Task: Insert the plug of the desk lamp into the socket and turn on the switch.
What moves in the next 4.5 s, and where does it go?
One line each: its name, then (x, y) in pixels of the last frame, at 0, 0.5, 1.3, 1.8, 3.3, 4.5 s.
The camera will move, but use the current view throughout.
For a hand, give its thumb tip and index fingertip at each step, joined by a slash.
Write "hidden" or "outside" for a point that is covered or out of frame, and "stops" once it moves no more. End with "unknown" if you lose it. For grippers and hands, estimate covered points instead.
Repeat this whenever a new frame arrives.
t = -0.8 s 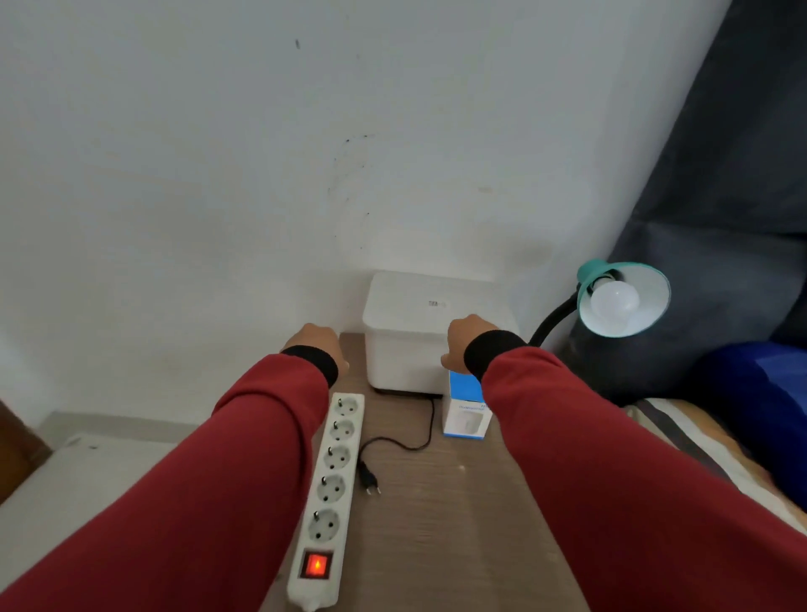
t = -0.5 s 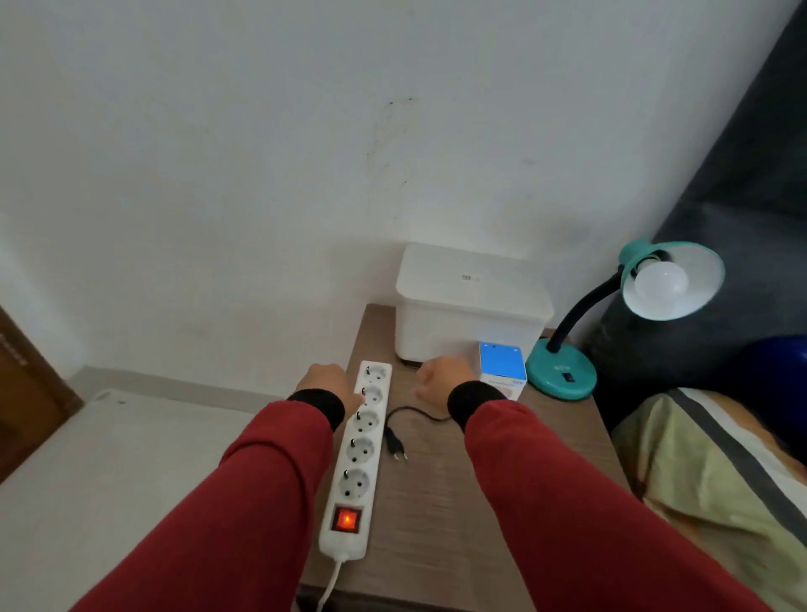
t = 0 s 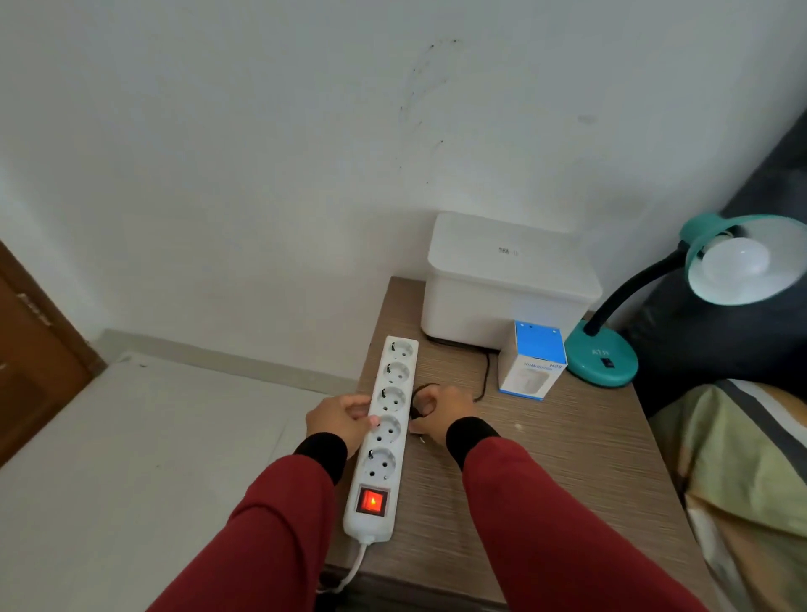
black lamp plug: (415, 414) (422, 378) (386, 396) (386, 396) (391, 402) (391, 402)
left hand: (377, 419)/(372, 402) (378, 418)/(372, 403) (377, 412)/(371, 398) (376, 415)/(370, 399) (601, 331)/(586, 324) (587, 373)/(582, 366)
right hand: (408, 425)/(415, 402) (416, 383)/(416, 344) (386, 387)/(382, 381) (387, 393)/(384, 389) (641, 358)/(640, 351) (613, 389)/(603, 361)

